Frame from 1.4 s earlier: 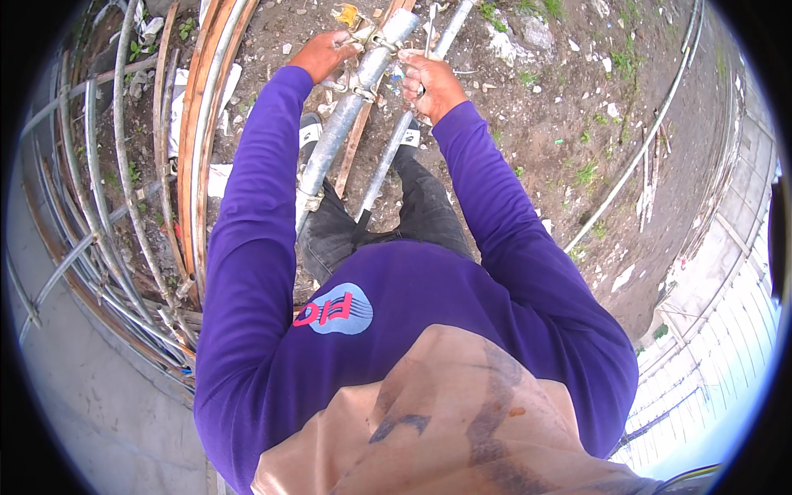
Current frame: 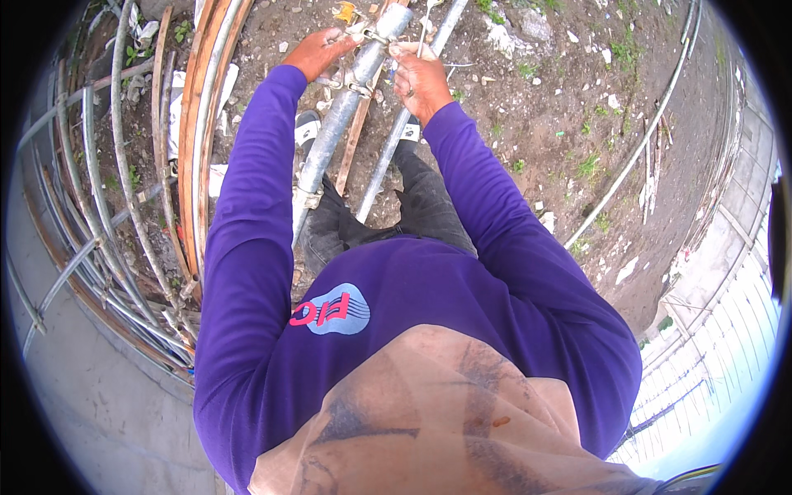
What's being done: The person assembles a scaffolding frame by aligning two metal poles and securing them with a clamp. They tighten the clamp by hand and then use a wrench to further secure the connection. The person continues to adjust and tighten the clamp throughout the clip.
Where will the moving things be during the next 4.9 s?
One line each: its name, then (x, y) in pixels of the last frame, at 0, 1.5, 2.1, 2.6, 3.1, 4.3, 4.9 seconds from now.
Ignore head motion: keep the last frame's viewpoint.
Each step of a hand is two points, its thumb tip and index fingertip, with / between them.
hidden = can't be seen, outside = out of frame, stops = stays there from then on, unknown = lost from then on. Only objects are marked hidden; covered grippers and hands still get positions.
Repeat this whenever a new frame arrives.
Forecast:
long galvanized scaffold pole: (322, 151) (324, 145) (332, 147) (313, 157) (331, 141) (351, 137) (335, 137)
silver ratchet wrench: (421, 49) (419, 72) (414, 38) (424, 34) (422, 34) outside (329, 5)
scaffold clamp with yellow tag: (366, 32) (358, 29) (361, 27) (361, 29) (355, 27) (319, 16) (323, 30)
left hand: (354, 41)/(340, 33) (341, 38)/(337, 51) (345, 38)/(339, 46) (351, 35)/(344, 46) (345, 43)/(340, 50) (317, 32)/(324, 41) (326, 40)/(333, 41)
right hand: (399, 50)/(398, 51) (408, 85)/(406, 90) (399, 45)/(392, 58) (403, 45)/(400, 44) (400, 45)/(396, 52) (365, 21)/(373, 23) (324, 29)/(346, 37)

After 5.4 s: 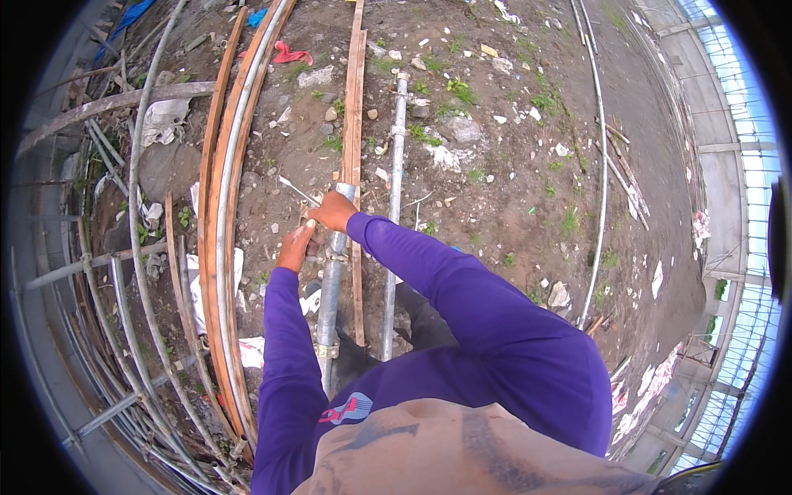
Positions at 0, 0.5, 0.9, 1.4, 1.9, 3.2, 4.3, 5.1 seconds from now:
long galvanized scaffold pole: (329, 297) (315, 305) (315, 305) (315, 309) (323, 312) (320, 306) (315, 324) (318, 318)
silver ratchet wrench: (304, 196) (380, 150) (365, 222) (355, 222) (373, 273) (343, 284) (357, 288) (364, 289)
left hand: (310, 227)/(316, 234) (311, 223)/(319, 229) (293, 217)/(312, 223) (318, 299)/(326, 309) (341, 316)/(333, 317) (330, 312)/(325, 313) (322, 291)/(333, 309) (321, 288)/(332, 304)
right hand: (310, 213)/(323, 212) (375, 167)/(376, 176) (367, 232)/(374, 226) (354, 231)/(365, 231) (380, 286)/(395, 296) (328, 316)/(332, 310) (351, 301)/(351, 309) (351, 291)/(354, 294)

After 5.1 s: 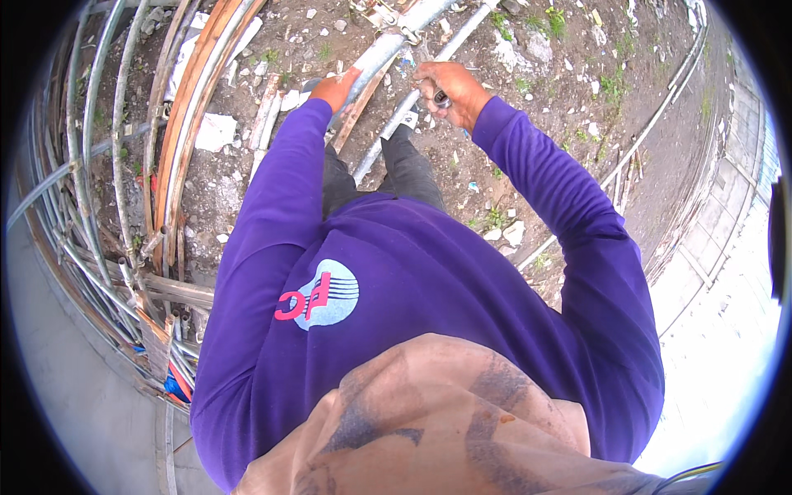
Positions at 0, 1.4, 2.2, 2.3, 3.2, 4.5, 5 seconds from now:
long galvanized scaffold pole: (353, 84) (345, 68) (347, 69) (347, 69) (343, 67) stops
silver ratchet wrench: (427, 79) (389, 61) (434, 48) (406, 57) (384, 59) (385, 54) (405, 53)
left hand: (356, 68)/(347, 96) (343, 61)/(337, 92) (345, 57)/(340, 90) (344, 58)/(339, 89) (340, 61)/(335, 85) stops
right hand: (412, 74)/(412, 79) (365, 82)/(380, 76) (426, 55)/(424, 63) (389, 73)/(392, 75) (361, 81)/(385, 71) (360, 75)/(371, 71) (385, 65)/(388, 63)

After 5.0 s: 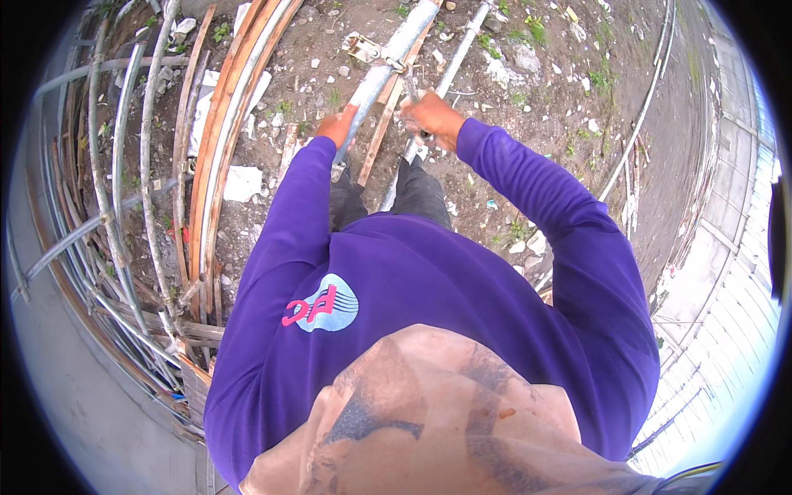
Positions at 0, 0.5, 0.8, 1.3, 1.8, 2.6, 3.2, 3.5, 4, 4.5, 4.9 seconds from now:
long galvanized scaffold pole: (356, 109) (356, 109) (354, 108) (353, 113) (357, 120) (374, 121) (385, 127) (387, 130) stops
silver ratchet wrench: (412, 94) (428, 92) (396, 98) (388, 109) (413, 70) (431, 85) (446, 92) (439, 56) (391, 64) (388, 35) (395, 44)
metal scaffold clamp: (377, 54) (377, 54) (377, 54) (377, 54) (377, 54) (377, 54) (377, 54) (377, 54) (377, 54) (377, 54) (407, 86)
left hand: (355, 103)/(353, 128) (353, 102)/(353, 128) (352, 104)/(351, 129) (351, 105)/(350, 129) (353, 115)/(354, 137) (370, 119)/(365, 136) (381, 127)/(375, 144) (386, 128)/(379, 143) (387, 127)/(377, 141) (384, 124)/(378, 142) (386, 82)/(386, 93)
right hand: (398, 108)/(400, 105) (417, 104)/(415, 109) (387, 121)/(394, 112) (366, 141)/(363, 145) (413, 62)/(418, 59) (451, 110)/(457, 103) (467, 107)/(463, 96) (465, 42)/(464, 39) (356, 50)/(357, 48) (417, 42)/(403, 34) (416, 47)/(404, 40)

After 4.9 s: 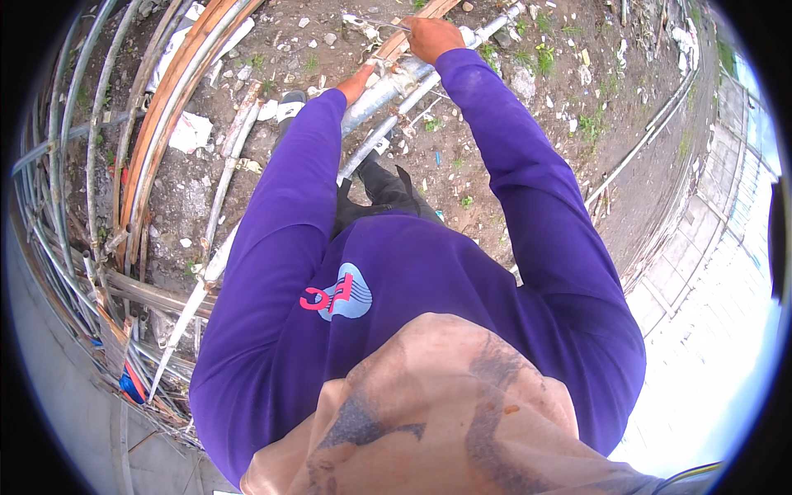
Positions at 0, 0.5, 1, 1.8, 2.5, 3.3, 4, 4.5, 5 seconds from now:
long galvanized scaffold pole: (356, 114) (363, 105) (368, 95) (363, 100) (363, 98) (364, 97) (364, 92) (297, 146) (270, 178)
silver ratchet wrench: (394, 24) (408, 12) (411, 112) (422, 90) (423, 39) (429, 26) (456, 7) (459, 6) (463, 5)
metal scaffold clamp: (389, 74) (390, 68) (386, 66) (387, 69) (381, 64) (371, 53) (355, 60) hidden hidden
left hand: (367, 63)/(364, 74) (382, 54)/(382, 60) (380, 50)/(366, 51) (377, 56)/(369, 63) (374, 51)/(369, 56) (361, 55)/(363, 60) (325, 55)/(328, 63) (250, 94)/(257, 102) (245, 196)/(247, 186)
right hand: (415, 34)/(406, 22) (418, 25)/(416, 19) (401, 127)/(402, 140) (421, 92)/(427, 87) (424, 41)/(443, 10) (414, 42)/(413, 41) (448, 27)/(455, 31) (442, 23)/(450, 23) (449, 14)/(456, 25)

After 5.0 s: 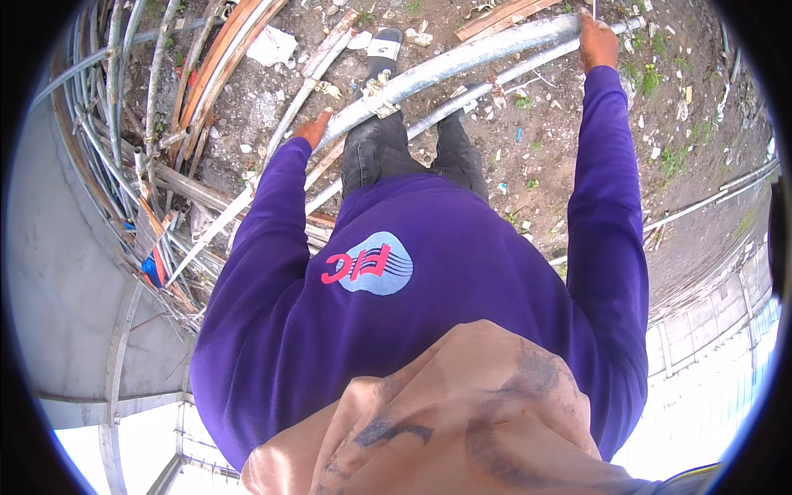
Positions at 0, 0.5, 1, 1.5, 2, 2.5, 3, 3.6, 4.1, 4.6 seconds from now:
long galvanized scaffold pole: (353, 115) (344, 101) (316, 111) (352, 108) (366, 117) (364, 123) (369, 135) (363, 124) (359, 121) (353, 124)
silver ratchet wrench: (594, 10) (582, 129) (609, 256) (475, 196) (390, 130) (389, 132) (404, 147) (391, 151) (367, 144) (370, 149)
left hand: (320, 122)/(324, 112) (308, 117)/(310, 108) (291, 128)/(296, 113) (331, 116)/(329, 111) (350, 111)/(345, 121) (348, 117)/(340, 125) (355, 131)/(342, 135) (348, 119)/(337, 121) (342, 126)/(349, 109) (339, 130)/(343, 114)
right hand: (578, 14)/(581, 25) (577, 149)/(584, 149) (598, 259)/(596, 262) (474, 213)/(477, 214) (386, 147)/(384, 152) (386, 143)/(382, 156) (401, 161)/(400, 173) (387, 158)/(383, 171) (365, 146)/(349, 156) (369, 152)/(352, 165)

